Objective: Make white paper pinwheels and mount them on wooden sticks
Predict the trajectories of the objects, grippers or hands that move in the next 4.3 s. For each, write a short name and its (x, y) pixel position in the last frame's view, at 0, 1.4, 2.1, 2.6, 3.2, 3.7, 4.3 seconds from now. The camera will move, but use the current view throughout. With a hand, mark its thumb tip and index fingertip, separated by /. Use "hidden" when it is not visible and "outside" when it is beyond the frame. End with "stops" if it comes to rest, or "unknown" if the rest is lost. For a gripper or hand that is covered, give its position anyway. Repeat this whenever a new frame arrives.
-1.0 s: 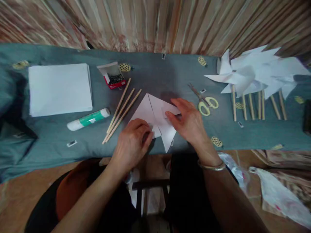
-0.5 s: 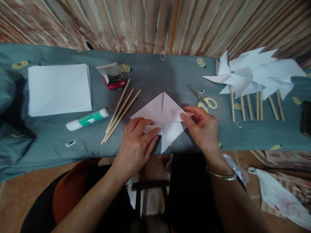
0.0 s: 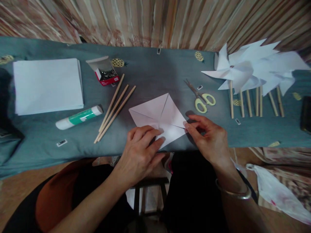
white paper pinwheel: (159, 120) (154, 111) (151, 110) stops
left hand: (163, 151)/(165, 140) (154, 134)/(154, 133) (152, 139)/(158, 131) (153, 137)/(157, 129) (153, 137)/(156, 130) stops
right hand: (186, 124)/(187, 117) (171, 128)/(165, 120) (160, 120)/(157, 123) (159, 121)/(155, 121) (158, 121)/(153, 120) (159, 121)/(151, 118) (155, 122)/(147, 119)

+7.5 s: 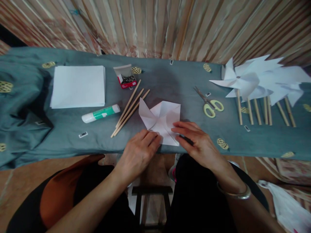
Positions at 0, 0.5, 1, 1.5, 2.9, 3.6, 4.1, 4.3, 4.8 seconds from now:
white paper pinwheel: (162, 122) (159, 119) (157, 118) stops
right hand: (178, 137)/(170, 131) (169, 133)/(167, 132) (163, 130)/(163, 126) (165, 129)/(163, 126) (161, 129)/(155, 127) (161, 128)/(157, 126) (161, 129)/(156, 126) stops

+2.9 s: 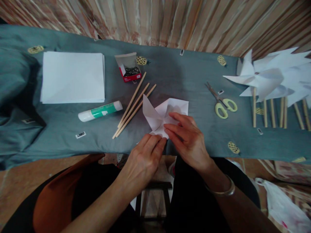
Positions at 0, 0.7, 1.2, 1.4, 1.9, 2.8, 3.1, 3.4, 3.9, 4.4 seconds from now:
right hand: (169, 130)/(162, 128) (169, 130)/(164, 126) (169, 130)/(163, 127) (168, 130)/(162, 126) (168, 129)/(161, 125) (170, 132)/(161, 123) (170, 130)/(159, 123) (174, 130)/(161, 123) (165, 128)/(156, 122) (180, 108)/(180, 89)

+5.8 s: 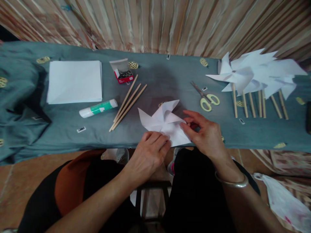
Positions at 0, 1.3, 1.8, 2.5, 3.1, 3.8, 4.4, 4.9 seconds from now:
white paper pinwheel: (163, 124) (170, 114) (170, 113) (169, 114) (169, 114) stops
left hand: (169, 148)/(171, 144) (166, 134)/(170, 129) (165, 134)/(170, 129) (166, 132)/(169, 129) stops
right hand: (182, 124)/(182, 112) (179, 128)/(176, 120) (176, 124)/(173, 119) (177, 127)/(171, 122) (178, 126)/(170, 121) (177, 125)/(168, 120) (176, 125)/(167, 118) (173, 125)/(166, 119)

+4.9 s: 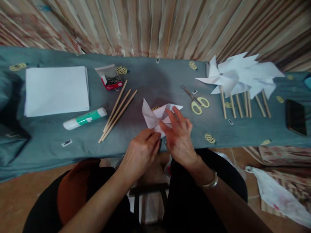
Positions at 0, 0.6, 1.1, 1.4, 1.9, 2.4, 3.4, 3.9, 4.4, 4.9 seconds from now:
left hand: (158, 140)/(161, 137) (123, 122)/(128, 116) (115, 117)/(124, 108) (134, 112)/(137, 100) (151, 115)/(156, 103) (128, 127)/(129, 107) (106, 126)/(109, 106) (78, 116)/(80, 98) (55, 99)/(57, 87) (82, 83)/(81, 70)
right hand: (166, 131)/(159, 125) (167, 131)/(158, 124) (168, 132)/(158, 123) (169, 132)/(158, 123) (168, 130)/(159, 124) (169, 131)/(157, 124) (168, 127)/(159, 119) (164, 124)/(158, 119) (165, 89)/(163, 92) (174, 105)/(172, 110)

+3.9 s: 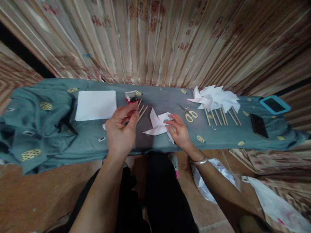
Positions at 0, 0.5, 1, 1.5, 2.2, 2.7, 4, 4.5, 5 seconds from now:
white paper pinwheel: (161, 125) (140, 125) stops
left hand: (138, 112)/(138, 105) (130, 105)/(129, 101) (137, 100)/(136, 95) (120, 86)/(117, 82) (174, 115)/(179, 113) (164, 113)/(168, 108) (168, 114)/(174, 109) stops
right hand: (169, 127)/(164, 124) (170, 104)/(168, 106) (175, 113)/(174, 117) (173, 113)/(171, 113) unknown

